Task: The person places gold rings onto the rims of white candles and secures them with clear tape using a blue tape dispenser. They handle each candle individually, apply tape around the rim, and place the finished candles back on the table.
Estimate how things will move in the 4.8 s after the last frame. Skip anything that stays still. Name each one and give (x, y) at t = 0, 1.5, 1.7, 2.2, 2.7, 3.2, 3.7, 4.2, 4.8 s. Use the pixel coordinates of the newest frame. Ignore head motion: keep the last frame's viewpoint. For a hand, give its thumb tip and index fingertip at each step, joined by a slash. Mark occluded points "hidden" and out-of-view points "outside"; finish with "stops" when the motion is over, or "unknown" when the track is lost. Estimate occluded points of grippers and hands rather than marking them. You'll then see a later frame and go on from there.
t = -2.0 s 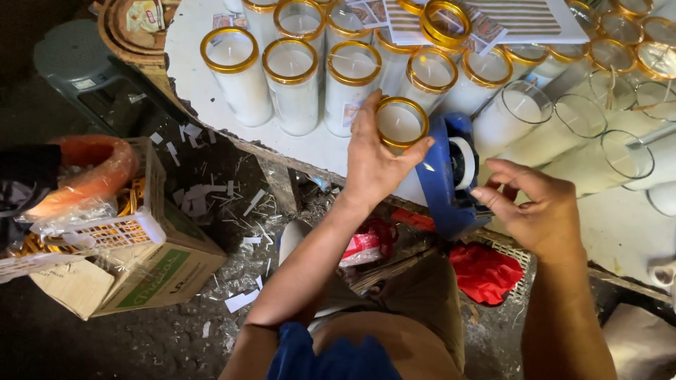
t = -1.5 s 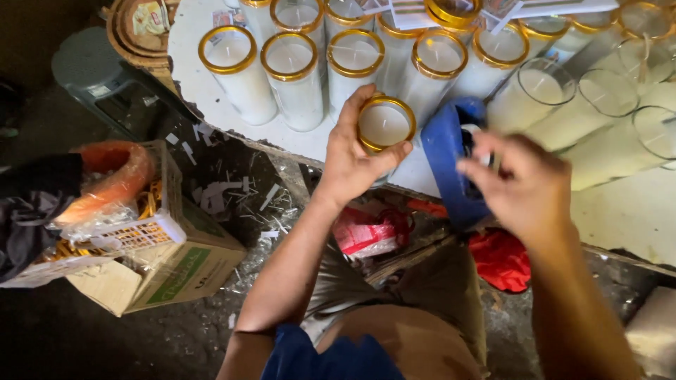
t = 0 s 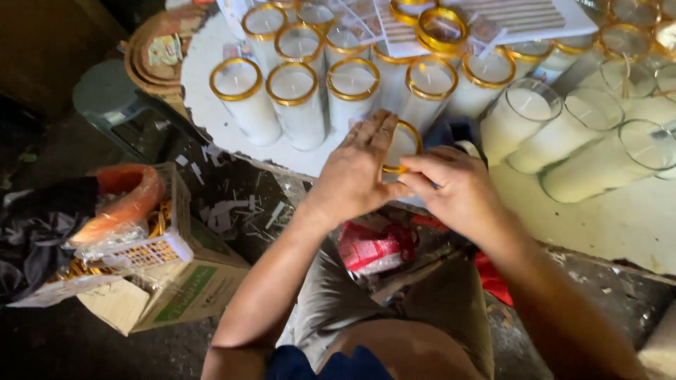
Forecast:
white glass candle with gold rim: (395, 150) (389, 153) (387, 148) (385, 151) (384, 156) (388, 153) (355, 157) (252, 126) (240, 102)
left hand: (408, 195)/(397, 118) (416, 179)/(371, 122) (413, 176)/(373, 117) (407, 177)/(371, 118) (373, 176)/(352, 121) (373, 145)/(362, 114) (373, 183)/(332, 141) (281, 141)/(228, 127) (267, 126)/(216, 119)
right hand: (401, 173)/(399, 161) (420, 140)/(421, 125) (418, 137)/(416, 125) (431, 75)/(442, 123) (558, 187)/(543, 222) (518, 198)/(520, 223) (523, 195)/(522, 218) (520, 197)/(523, 222) (516, 188)/(528, 183)

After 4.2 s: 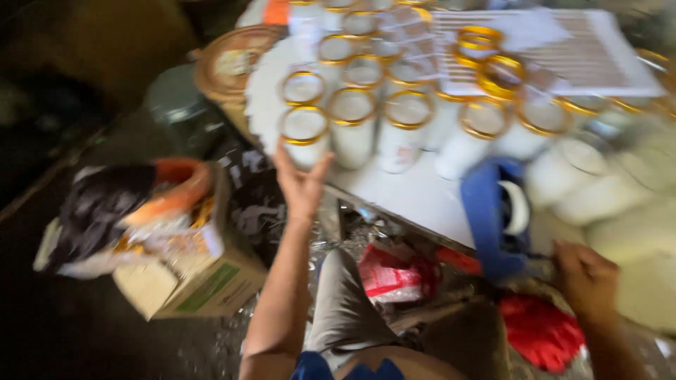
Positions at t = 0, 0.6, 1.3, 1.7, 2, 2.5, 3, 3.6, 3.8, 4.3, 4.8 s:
white glass candle with gold rim: (304, 137) (299, 115) stops
white glass candle: (565, 169) (565, 169) (605, 191) (492, 176) (431, 172) (433, 170) (434, 171) (430, 176) (428, 193) (402, 234) (388, 230)
gold ring: (502, 74) (502, 74) (502, 74) (502, 74) (502, 74) (500, 65) (539, 49) (533, 146) (527, 173) (418, 237) (445, 185)
left hand: (329, 154)/(283, 136) (318, 139)/(274, 127) (425, 239)/(410, 204) (481, 238)/(446, 162) (447, 210)/(416, 156) (438, 207)/(416, 158) (439, 207)/(414, 157) (433, 217)/(418, 158) (433, 218)/(417, 178) (384, 221)/(407, 229) (365, 213)/(392, 218)
right hand: (559, 244)/(560, 270) (556, 234)/(570, 231) (613, 222)/(634, 228) (510, 204)/(522, 202) (450, 185)/(449, 176) (489, 91)/(490, 76) (514, 85)/(520, 78) (519, 181)/(525, 167) (517, 202)/(520, 189) (426, 264)/(414, 263) (442, 214)/(436, 212)

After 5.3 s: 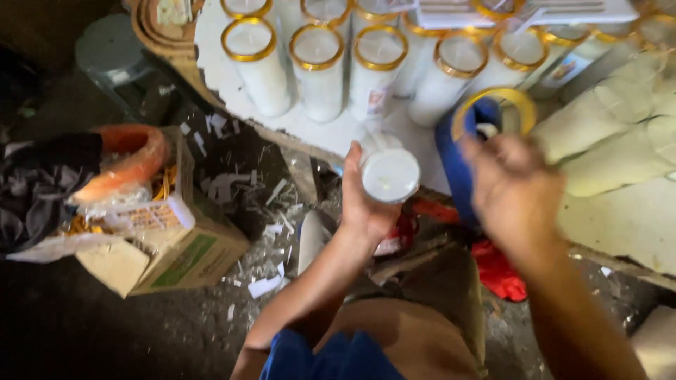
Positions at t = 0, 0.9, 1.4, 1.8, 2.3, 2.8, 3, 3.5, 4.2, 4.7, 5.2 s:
white glass candle: (387, 169) (369, 200) (352, 206) (360, 213) (375, 221) (394, 199) (403, 146) (423, 132) (418, 133) (418, 128) (419, 123)
gold ring: (493, 118) (380, 188) (439, 132) (416, 139) (394, 184) (499, 104) (494, 95) (433, 117) (426, 116) (425, 112) (425, 106)
left hand: (354, 144)/(386, 140) (346, 183)/(373, 185) (321, 197)/(388, 198) (325, 199)/(395, 213) (360, 198)/(373, 210) (394, 205)/(398, 176) (415, 184)/(392, 127) (443, 159)/(402, 87) (429, 153)/(419, 89) (428, 151)/(394, 77) (519, 265)/(524, 235)
right hand: (470, 149)/(468, 155) (387, 219)/(379, 216) (432, 164)/(420, 155) (413, 176)/(394, 174) (395, 225)/(396, 223) (483, 132)/(475, 119) (484, 128)/(481, 120) (443, 135)/(438, 134) (441, 140)/(449, 100) (531, 163)/(533, 146) (533, 207)/(568, 174)

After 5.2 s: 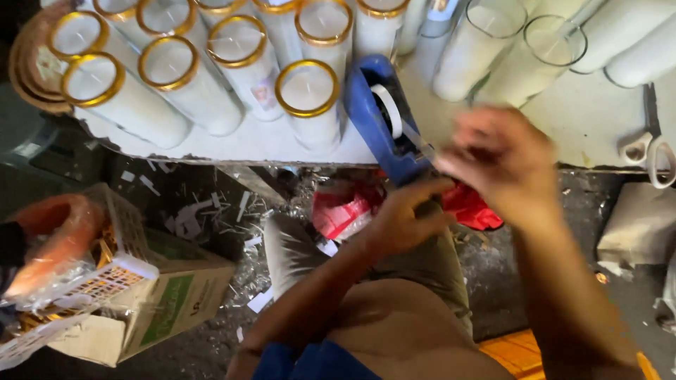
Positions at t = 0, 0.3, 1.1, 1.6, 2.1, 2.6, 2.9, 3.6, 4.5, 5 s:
white glass candle: (312, 106) (312, 106) (312, 106) (312, 106) (309, 113) (321, 101) (314, 131) (308, 109) (308, 117) (304, 112)
gold ring: (307, 88) (307, 88) (307, 88) (307, 88) (307, 93) (317, 92) (312, 118) (303, 100) (303, 104) (302, 98)
left hand: (452, 218)/(451, 185) (437, 191)/(452, 180) (431, 223)/(426, 192) (260, 160)/(271, 164) (263, 104)/(263, 102) (341, 114)/(274, 72) (334, 159)/(296, 84) (324, 133)/(263, 73) (326, 147)/(277, 75) (327, 139)/(253, 70)
right hand: (439, 161)/(457, 118) (547, 328)/(546, 300) (432, 189)/(418, 162) (392, 190)/(386, 148) (389, 157)/(384, 126) (374, 170)/(372, 143) (335, 108)/(315, 98) (320, 176)/(315, 178) (332, 117)/(318, 89) (412, 131)/(410, 115)

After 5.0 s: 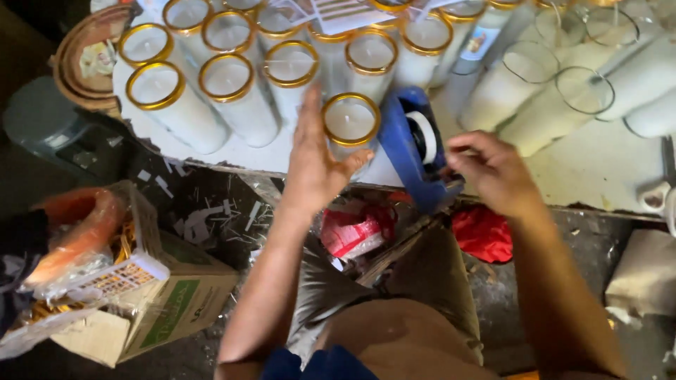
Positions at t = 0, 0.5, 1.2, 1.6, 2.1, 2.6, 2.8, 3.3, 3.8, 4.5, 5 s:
white glass candle: (350, 131) (349, 136) (349, 136) (349, 136) (349, 136) (347, 141) (348, 143) (355, 133) (342, 139) (326, 173) (187, 132)
gold ring: (351, 118) (349, 120) (349, 120) (349, 120) (349, 120) (350, 123) (351, 127) (354, 124) (339, 135) (321, 164) (178, 126)
left hand: (370, 158)/(312, 89) (458, 213)/(480, 219) (456, 235)/(457, 226) (435, 235)/(435, 213) (306, 169)/(314, 168) (318, 120)/(312, 123) (312, 147)/(296, 107) (377, 155)/(326, 102) (359, 170)/(309, 108) (339, 204)/(304, 133) (225, 130)/(150, 118)
right hand: (449, 158)/(448, 143) (539, 322)/(563, 304) (453, 195)/(450, 188) (455, 216)/(445, 195) (426, 206)/(428, 171) (415, 185)/(418, 152) (412, 192)/(415, 160) (418, 195)/(411, 190) (346, 166)/(336, 156) (403, 155)/(380, 136) (465, 191)/(463, 176)

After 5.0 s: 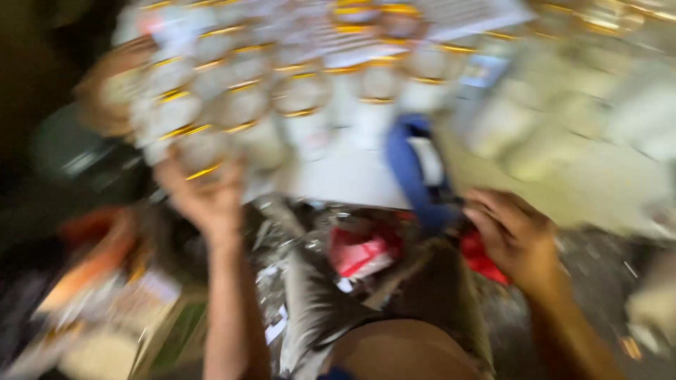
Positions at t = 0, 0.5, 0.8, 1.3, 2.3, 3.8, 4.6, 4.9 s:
white glass candle: (205, 158) (211, 150) (203, 141) (212, 147) stops
white glass candle: (549, 142) (549, 142) (564, 145) (441, 170) (356, 149) (357, 222) (370, 222) (388, 219)
gold ring: (198, 153) (199, 138) (194, 131) stops
gold ring: (400, 23) (400, 23) (400, 23) (400, 23) (400, 13) (375, 168) (410, 150) (417, 197)
blue tape dispenser: (421, 172) (421, 172) (421, 172) (421, 172) (421, 172) (421, 172) (483, 163) (474, 161)
left hand: (241, 156)/(173, 147) (239, 143)/(179, 134) (234, 145)/(155, 140) (422, 233)/(375, 152) (373, 181)/(332, 135) (342, 204)/(358, 210) (350, 210)/(370, 216) (369, 208)/(388, 211)
right hand: (472, 213)/(469, 197) (542, 149)/(626, 120) (536, 155)/(608, 129) (416, 213)/(469, 132) (409, 29)/(404, 22) (381, 184)/(393, 151) (410, 171)/(425, 132) (417, 208)/(436, 173)

